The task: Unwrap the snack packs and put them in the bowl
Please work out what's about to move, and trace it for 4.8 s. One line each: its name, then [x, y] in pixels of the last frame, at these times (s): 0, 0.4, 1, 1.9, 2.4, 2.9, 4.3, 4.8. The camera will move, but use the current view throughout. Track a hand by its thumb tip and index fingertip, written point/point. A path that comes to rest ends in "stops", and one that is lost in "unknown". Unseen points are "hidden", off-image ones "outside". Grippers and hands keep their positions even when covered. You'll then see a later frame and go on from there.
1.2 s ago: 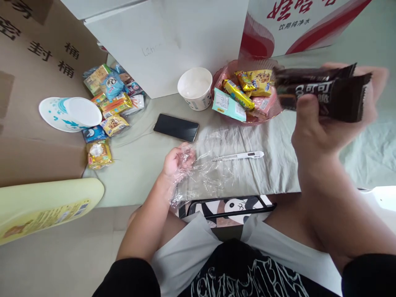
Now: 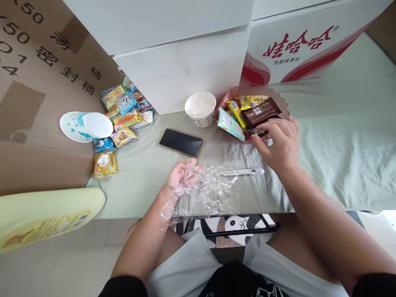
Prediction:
clear plastic wrap: [201, 190] [200, 185] [216, 170] [215, 169] [206, 172] [209, 175] [220, 168] [214, 174]
left hand: [191, 167]/[188, 168] [191, 165]/[187, 167] [173, 157]/[179, 148] [175, 162]/[178, 164] [147, 162]/[161, 165] [160, 163]/[169, 165] [191, 174]/[203, 145] [207, 168]/[195, 145]
right hand: [252, 137]/[254, 132] [218, 183]/[213, 165] [248, 142]/[246, 151] [259, 136]/[267, 130] [246, 155]/[239, 155] [247, 153]/[250, 162] [223, 161]/[229, 166] [226, 157]/[228, 149]

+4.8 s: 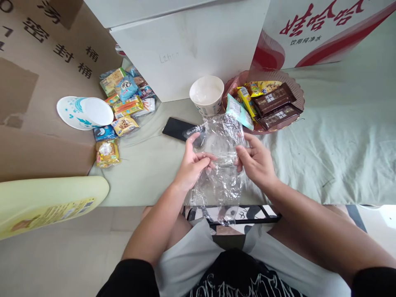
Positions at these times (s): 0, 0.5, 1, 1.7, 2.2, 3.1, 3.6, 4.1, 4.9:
clear plastic wrap: [219, 165] [215, 159] [223, 158] [221, 158] [218, 159] [221, 162] [222, 156] [223, 165] [226, 160]
left hand: [213, 158]/[200, 134] [202, 142]/[196, 138] [204, 143]/[198, 147] [209, 151]/[206, 140] [210, 157]/[195, 131] [209, 159]/[204, 166] [209, 156]/[210, 150] [203, 150]/[206, 161] [226, 167]/[230, 158]
right hand: [233, 147]/[235, 139] [235, 159]/[230, 162] [244, 146]/[235, 149] [238, 155]/[229, 150] [232, 155]/[228, 144] [235, 159]/[238, 164] [228, 154]/[231, 161] [249, 150]/[240, 162] [225, 171]/[227, 173]

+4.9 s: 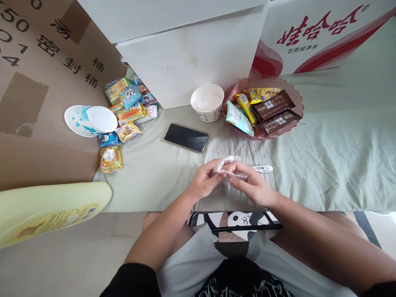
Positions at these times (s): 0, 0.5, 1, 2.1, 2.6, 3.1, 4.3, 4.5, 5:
clear plastic wrap: [228, 167] [191, 126] hidden [208, 100] stops
yellow snack packs: [111, 159] [111, 159] hidden [127, 171] [202, 156] [212, 160] [216, 167] [213, 162] [217, 158]
clear plastic wrap: hidden hidden hidden [130, 172] [203, 158] [212, 163] [216, 170] [213, 165] [230, 155]
white utility knife: [257, 169] [257, 169] [257, 169] [257, 169] [242, 163] [233, 164] [243, 153] stops
left hand: [228, 174]/[232, 164] [195, 126]/[189, 131] [218, 100]/[221, 100] [120, 172]/[126, 163] [185, 152]/[200, 147] [202, 153]/[215, 151] [206, 159]/[216, 157] [203, 154]/[214, 153] [208, 157]/[205, 155]
right hand: [227, 178]/[229, 180] [237, 169]/[235, 172] [251, 159]/[247, 164] [240, 171]/[241, 166] [245, 165]/[239, 164] [233, 169]/[228, 164] [228, 174]/[223, 166] [227, 174]/[226, 176] [244, 160]/[244, 164]

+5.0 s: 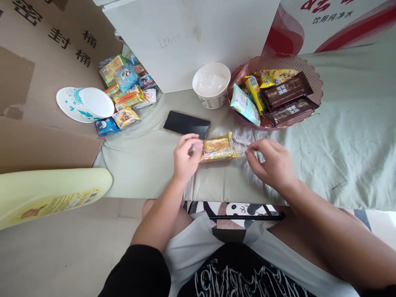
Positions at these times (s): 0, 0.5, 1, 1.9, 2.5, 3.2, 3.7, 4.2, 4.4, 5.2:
yellow snack packs: [218, 148] [222, 153] [219, 154] [210, 163] [209, 165] [210, 150] [233, 146] [235, 150] [253, 147] [278, 12]
clear plastic wrap: [232, 146] [217, 154] [219, 154] [216, 154] [212, 165] [206, 150] [225, 154] [207, 147] [208, 149] [191, 161]
left hand: [207, 147]/[205, 145] [207, 159]/[204, 143] [201, 151]/[202, 149] [196, 173]/[195, 179] [211, 173]/[205, 163] [207, 152]/[202, 145] [210, 152]/[224, 144] [191, 140]/[204, 144] [187, 135]/[196, 143] [190, 145]/[197, 155]
right hand: [246, 152]/[246, 156] [245, 153]/[244, 143] [240, 160]/[239, 156] [229, 165]/[226, 174] [217, 179]/[217, 185] [226, 169]/[221, 154] [222, 157]/[235, 134] [225, 161]/[232, 129] [241, 158]/[250, 117] [285, 21]/outside

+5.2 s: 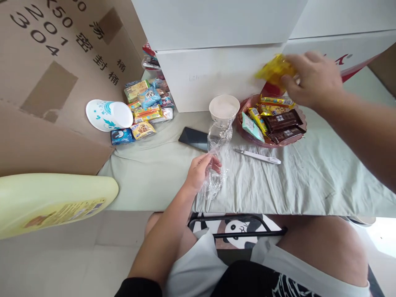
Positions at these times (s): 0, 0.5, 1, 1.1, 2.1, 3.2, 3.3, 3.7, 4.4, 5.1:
yellow snack packs: [276, 71] [256, 105] [266, 101] stops
clear plastic wrap: [213, 167] [210, 166] [216, 179] [223, 187] [240, 167] [240, 160] [243, 161] [239, 170] [243, 195] [247, 171]
left hand: [215, 153]/[217, 163] [210, 153]/[211, 168] [221, 183]/[224, 199] [228, 195]/[230, 212] [211, 144]/[207, 153] [205, 152]/[203, 153] [206, 154]/[202, 155] [205, 144]/[197, 152] [224, 155]/[227, 159] [237, 162]/[230, 165]
right hand: [281, 76]/[284, 59] [250, 105]/[261, 103] [229, 168]/[223, 129] [225, 184]/[217, 142] [277, 155]/[268, 165] [277, 161]/[275, 161] [281, 162]/[279, 162] [276, 166]/[273, 167] [244, 190]/[244, 195] [257, 173]/[256, 178]

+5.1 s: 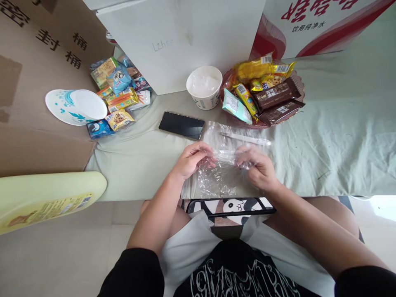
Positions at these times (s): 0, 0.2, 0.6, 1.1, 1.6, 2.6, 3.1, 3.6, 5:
clear plastic wrap: [226, 159] [228, 171] [220, 165] [224, 154] [225, 161] [224, 150] [228, 162] [189, 135] hidden
left hand: [212, 151]/[209, 154] [211, 155]/[209, 161] [212, 153]/[207, 149] [217, 156]/[213, 157] [200, 146]/[206, 155] [222, 159]/[218, 138] [231, 166]/[233, 155] [188, 141]/[183, 143] [212, 80]/[211, 78]
right hand: [237, 160]/[236, 166] [242, 158]/[243, 169] [230, 159]/[234, 143] [233, 155]/[238, 157] [246, 152]/[240, 158] [231, 163]/[240, 167] [229, 170]/[240, 173] [278, 132]/[281, 122] [297, 116]/[289, 113]

